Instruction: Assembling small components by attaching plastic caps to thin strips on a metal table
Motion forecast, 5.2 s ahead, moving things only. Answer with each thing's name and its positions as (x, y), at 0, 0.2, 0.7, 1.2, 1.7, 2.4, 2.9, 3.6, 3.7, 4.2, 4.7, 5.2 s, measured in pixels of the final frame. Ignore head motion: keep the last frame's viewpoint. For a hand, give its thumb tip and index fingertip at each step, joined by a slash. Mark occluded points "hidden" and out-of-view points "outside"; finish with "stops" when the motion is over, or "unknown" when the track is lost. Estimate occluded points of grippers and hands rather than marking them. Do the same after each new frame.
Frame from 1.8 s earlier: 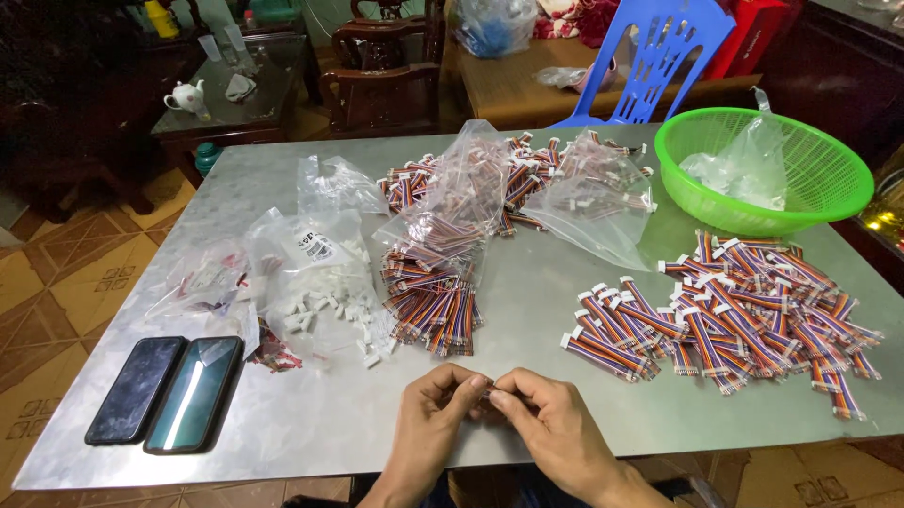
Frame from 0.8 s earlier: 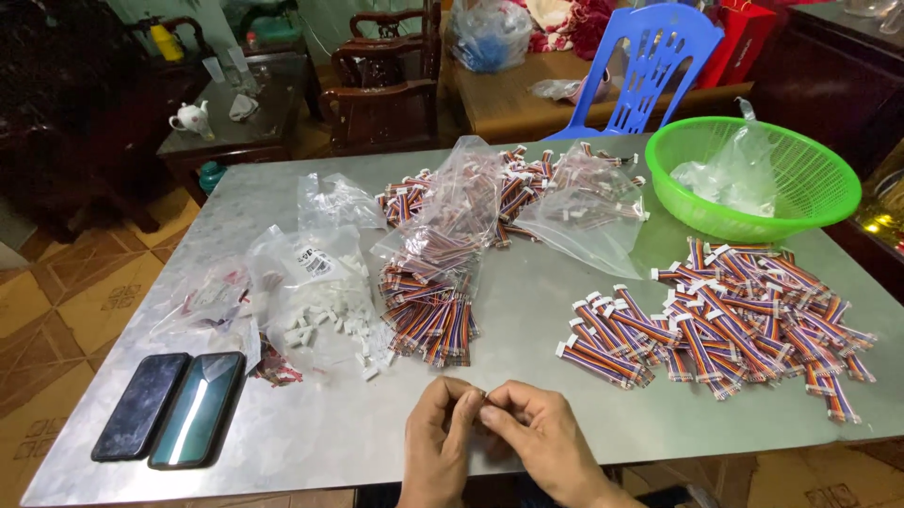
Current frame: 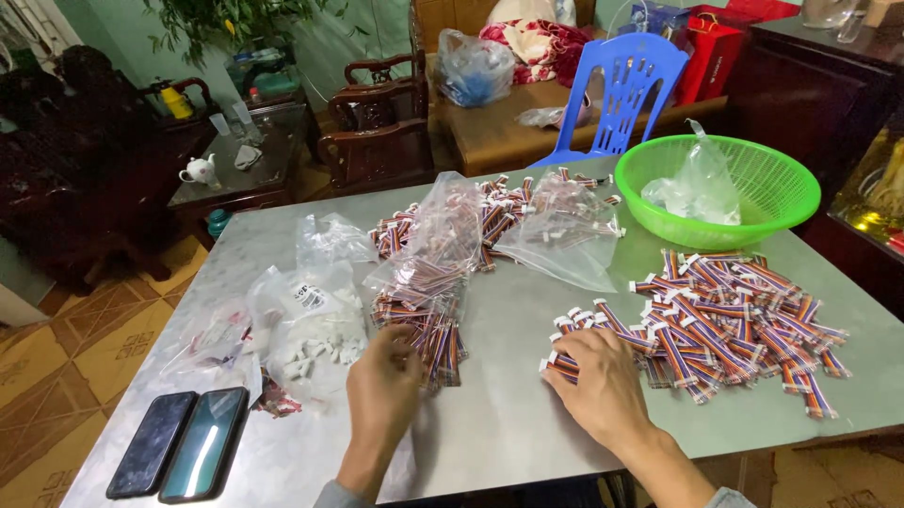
striped ribbon cable: hidden (434, 383) (477, 417) (475, 454) (476, 448) (488, 418) (475, 423) (480, 426) stops
left hand: (412, 359)/(414, 332) (441, 394)/(428, 363) (471, 449)/(443, 402) (465, 432)/(465, 425) (467, 435)/(459, 444) (367, 406)/(363, 402) (454, 427)/(450, 426) (446, 415)/(459, 400) (447, 415)/(459, 400) (450, 416)/(462, 406) (450, 419)/(463, 410) (456, 429)/(467, 412)
right hand: (544, 373)/(553, 351) (522, 383)/(519, 387) (463, 438)/(471, 451) (459, 440)/(471, 460) (464, 449)/(483, 464) (479, 417)/(479, 429) (468, 424)/(464, 429) (469, 424)/(468, 432) (469, 425)/(468, 434) (467, 425)/(468, 439) (466, 424)/(468, 439) (476, 431)/(485, 450)

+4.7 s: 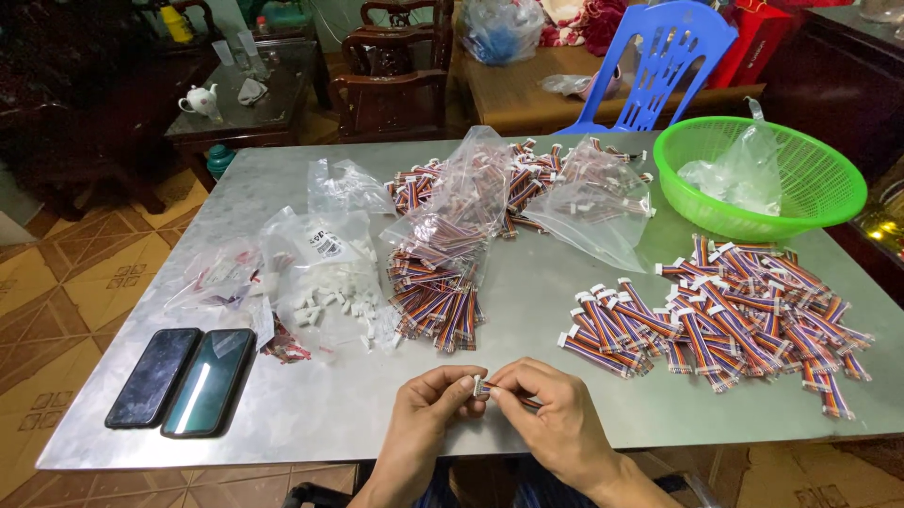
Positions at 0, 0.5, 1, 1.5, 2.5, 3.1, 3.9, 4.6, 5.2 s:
striped ribbon cable: (508, 395) (503, 398) (505, 400) (495, 398) (499, 394) (499, 397) (490, 393) (492, 399) (494, 400)
left hand: (473, 381)/(485, 374) (479, 392)/(489, 376) (478, 398)/(487, 383) (482, 393)/(487, 385) (479, 394)/(489, 380) (478, 392)/(488, 379) (473, 388)/(482, 379) (482, 385)/(485, 401) (480, 384)/(479, 402)

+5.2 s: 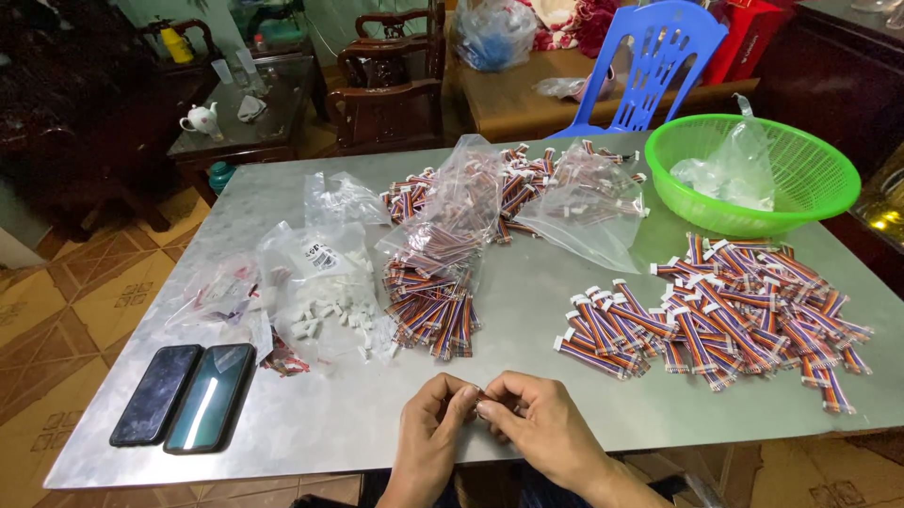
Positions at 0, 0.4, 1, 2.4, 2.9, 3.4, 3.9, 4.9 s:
striped ribbon cable: hidden hidden hidden (507, 363) (504, 372) (506, 390) (499, 427) (512, 387)
left hand: (474, 390)/(474, 407) (475, 385)/(477, 401) (485, 382)/(487, 400) (492, 390)/(481, 385) (497, 401)/(500, 410) (503, 418)/(501, 433) (486, 401)/(485, 394) (359, 366)/(364, 338)
right hand: (478, 407)/(486, 417) (481, 401)/(486, 416) (491, 397)/(497, 412) (505, 379)/(508, 376) (495, 399)/(491, 397) (494, 396)/(506, 410) (479, 410)/(500, 431) (502, 386)/(503, 397)

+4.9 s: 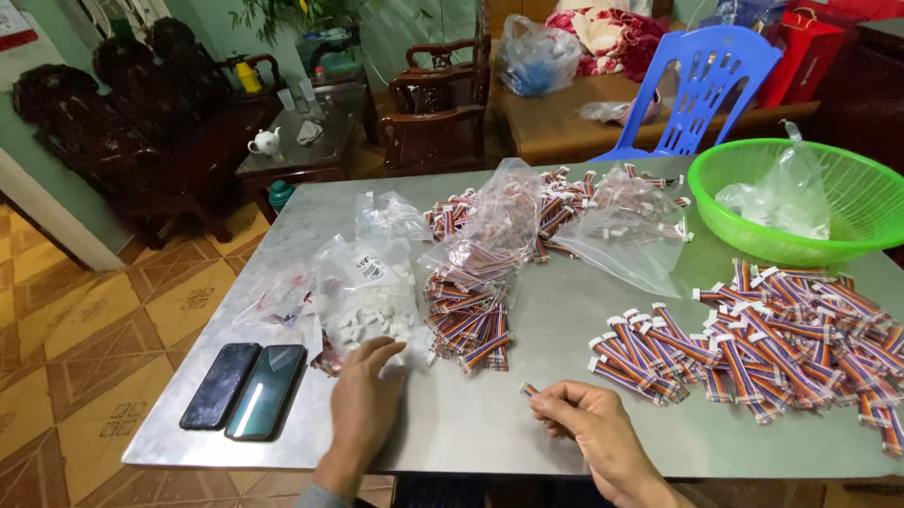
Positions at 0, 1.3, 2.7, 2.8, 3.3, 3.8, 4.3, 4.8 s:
striped ribbon cable: (544, 402) (543, 408) (538, 413) (538, 407) (533, 407) (525, 406) (527, 410) (518, 405)
left hand: (398, 372)/(404, 346) (507, 394)/(515, 379) (515, 414)/(521, 397) (507, 410)/(517, 392) (503, 405)/(511, 392) (505, 403)/(513, 396) (507, 405)/(514, 395) (499, 398)/(512, 389)
right hand: (535, 401)/(535, 412) (530, 408)/(525, 414) (535, 414)/(544, 433) (529, 408)/(539, 423) (519, 410)/(518, 416) (518, 405)/(519, 417) (515, 414)/(519, 424) (514, 405)/(512, 417)

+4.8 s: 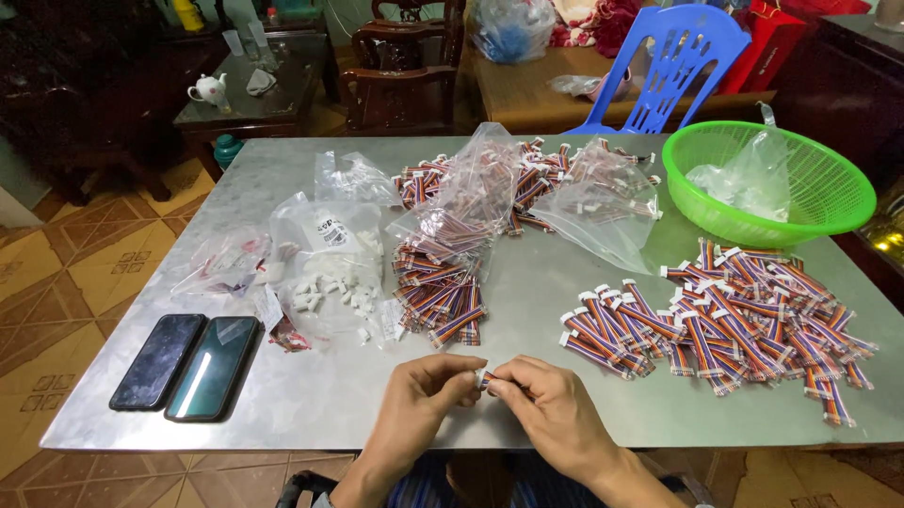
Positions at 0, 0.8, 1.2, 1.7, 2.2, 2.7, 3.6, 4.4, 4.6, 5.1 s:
striped ribbon cable: (493, 382) (499, 393) (495, 390) (494, 387) (493, 390) (590, 336) hidden hidden hidden hidden
striped ribbon cable: (456, 325) (456, 325) (456, 325) (456, 325) (456, 325) (460, 326) (500, 376) (515, 436) (498, 399) (517, 378)
left hand: (474, 375)/(486, 366) (485, 376)/(484, 392) (481, 373)/(481, 396) (479, 370)/(476, 392) (479, 377)/(477, 395) (440, 340)/(445, 317) (493, 412)/(492, 411) (502, 399)/(498, 402) (489, 381)/(476, 400) (360, 337)/(370, 328)
right hand: (490, 383)/(488, 395) (494, 384)/(498, 398) (488, 387)/(494, 398) (486, 390)/(486, 401) (483, 393)/(488, 407) (576, 337)/(588, 341) (490, 398)/(496, 408) (487, 415)/(509, 433) (489, 397)/(490, 407) (506, 377)/(505, 388)

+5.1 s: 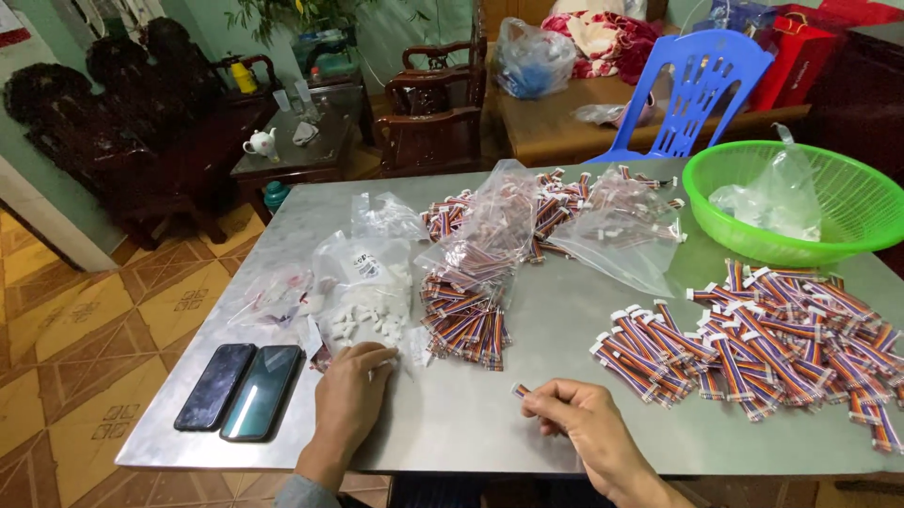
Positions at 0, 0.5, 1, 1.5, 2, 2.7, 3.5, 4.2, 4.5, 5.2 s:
striped ribbon cable: (537, 402) (535, 404) (539, 410) (541, 414) (537, 414) (529, 419) (530, 416) (517, 416) (520, 421) (522, 432)
left hand: (389, 364)/(398, 355) (460, 385)/(460, 386) (497, 395)/(508, 380) (501, 395)/(510, 388) (507, 400)/(516, 395) (507, 414)/(515, 402) (506, 414)/(515, 403) (501, 411)/(509, 404) (503, 403)/(506, 420) (504, 410)/(503, 428)
right hand: (527, 402)/(526, 412) (524, 404)/(529, 416) (525, 410)/(520, 414) (523, 412)/(521, 419) (526, 413)/(531, 430) (522, 423)/(530, 435) (517, 420)/(522, 430) (516, 418)/(517, 418) (513, 417)/(508, 429) (511, 414)/(515, 434)

